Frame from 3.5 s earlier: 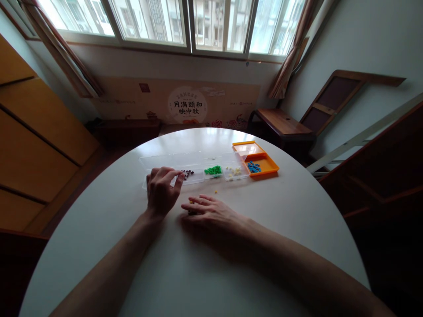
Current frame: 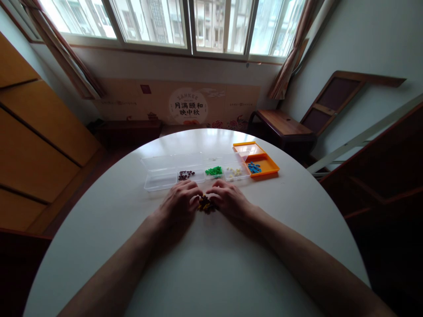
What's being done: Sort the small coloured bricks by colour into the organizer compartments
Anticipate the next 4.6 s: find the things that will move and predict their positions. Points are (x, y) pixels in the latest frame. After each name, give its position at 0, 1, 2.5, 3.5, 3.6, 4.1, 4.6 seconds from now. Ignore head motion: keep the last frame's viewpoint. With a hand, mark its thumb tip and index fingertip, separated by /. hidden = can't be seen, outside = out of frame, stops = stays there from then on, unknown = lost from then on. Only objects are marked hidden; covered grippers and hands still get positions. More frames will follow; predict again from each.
left hand: (197, 198)/(201, 201) (201, 198)/(202, 202) (209, 198)/(208, 196) (191, 178)/(190, 179) (193, 179)/(192, 180) (207, 197)/(207, 196) (195, 180)/(195, 180)
right hand: (210, 197)/(206, 196) (210, 197)/(209, 201) (210, 195)/(212, 197) (214, 207)/(212, 205) (214, 205)/(212, 204) (211, 194)/(211, 194) (215, 206)/(217, 199)

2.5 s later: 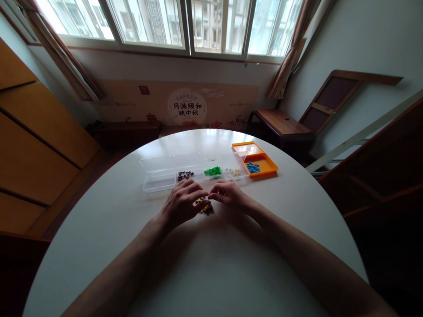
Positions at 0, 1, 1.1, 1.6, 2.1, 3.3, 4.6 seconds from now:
left hand: (208, 199)/(207, 198) (191, 179)/(189, 181) (192, 181)/(191, 182) (206, 198)/(206, 197) (194, 182)/(194, 181) (206, 196)/(207, 197) (206, 199)/(207, 199)
right hand: (210, 196)/(211, 198) (214, 208)/(211, 206) (214, 206)/(211, 205) (210, 196)/(210, 195) (214, 207)/(217, 200) (209, 194)/(211, 196) (209, 196)/(210, 196)

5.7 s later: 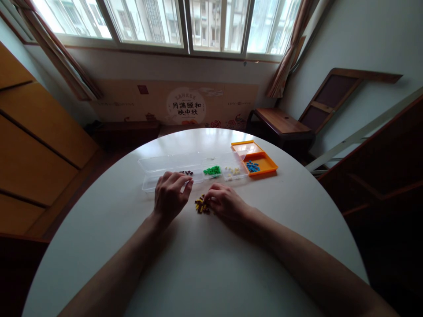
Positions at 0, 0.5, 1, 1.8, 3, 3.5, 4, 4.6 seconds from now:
long dark brown brick: hidden hidden hidden hidden hidden hidden (209, 194) (203, 187)
left hand: (191, 181)/(191, 181) (201, 194)/(203, 193) (198, 188)/(198, 189) (201, 194)/(202, 193) (178, 173)/(179, 172) (183, 176)/(185, 175) (202, 194)/(199, 191) (198, 191)/(198, 191)
right hand: (210, 201)/(205, 202) (206, 194)/(206, 196) (207, 194)/(206, 195) (206, 195)/(205, 197) (202, 213)/(200, 215) (203, 209)/(200, 210) (209, 189)/(206, 189) (210, 189)/(208, 186)

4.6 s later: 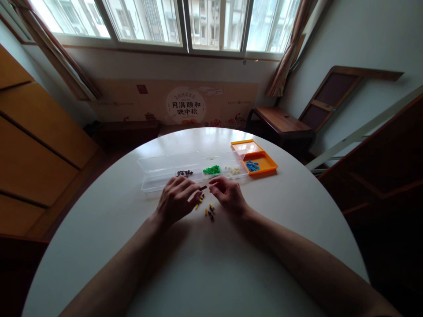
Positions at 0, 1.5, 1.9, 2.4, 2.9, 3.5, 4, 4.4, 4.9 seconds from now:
left hand: (199, 191)/(199, 191) (205, 195)/(207, 195) (197, 186)/(198, 187) (179, 174)/(179, 176) (202, 193)/(201, 190) (192, 182)/(191, 181) (190, 179)/(186, 182) (192, 181)/(189, 184) (199, 190)/(198, 188)
right hand: (210, 189)/(208, 186) (207, 192)/(208, 194) (209, 197)/(207, 195) (214, 209)/(211, 207) (208, 200)/(210, 197) (209, 195)/(202, 190) (208, 199)/(202, 197) stops

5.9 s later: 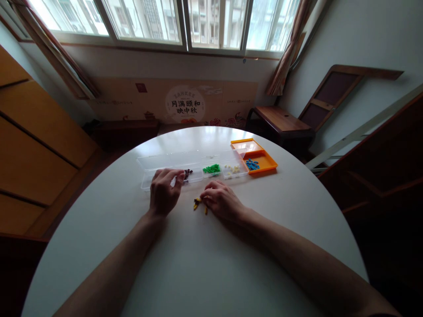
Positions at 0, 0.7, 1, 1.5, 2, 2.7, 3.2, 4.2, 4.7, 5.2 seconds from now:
left hand: (183, 175)/(185, 173) (200, 191)/(200, 191) (184, 175)/(182, 175) (188, 179)/(188, 177) (199, 190)/(201, 189) (183, 175)/(184, 172) (201, 193)/(201, 193) (180, 174)/(179, 176) (199, 192)/(200, 190) (195, 185)/(196, 186)
right hand: (204, 200)/(199, 200) (202, 190)/(201, 190) (201, 204)/(194, 203) (202, 196)/(201, 198) (204, 190)/(205, 188) (210, 203)/(208, 203) (203, 191)/(206, 193) (201, 204)/(200, 208) (204, 189)/(203, 190) (208, 185)/(210, 185)

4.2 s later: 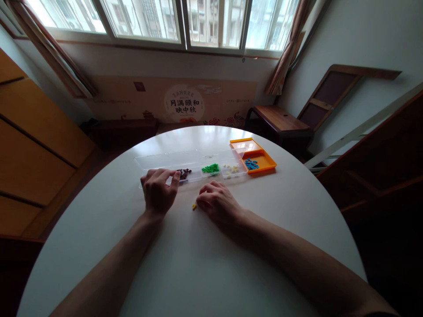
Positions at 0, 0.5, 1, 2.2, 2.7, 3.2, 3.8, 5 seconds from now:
small yellow brick: hidden hidden (203, 200) (203, 200) (203, 200) (203, 200) (203, 200) (203, 189)
left hand: (179, 173)/(177, 176) (198, 191)/(199, 190) (194, 184)/(195, 185) (202, 192)/(199, 194) (174, 172)/(172, 174) (186, 179)/(184, 177) (200, 191)/(200, 191) (198, 192)/(196, 187)
right hand: (200, 203)/(199, 207) (203, 189)/(202, 190) (208, 185)/(209, 184) (203, 189)/(203, 191) (210, 195)/(205, 197) (208, 190)/(206, 192) (202, 189)/(201, 190) (203, 189)/(204, 190)

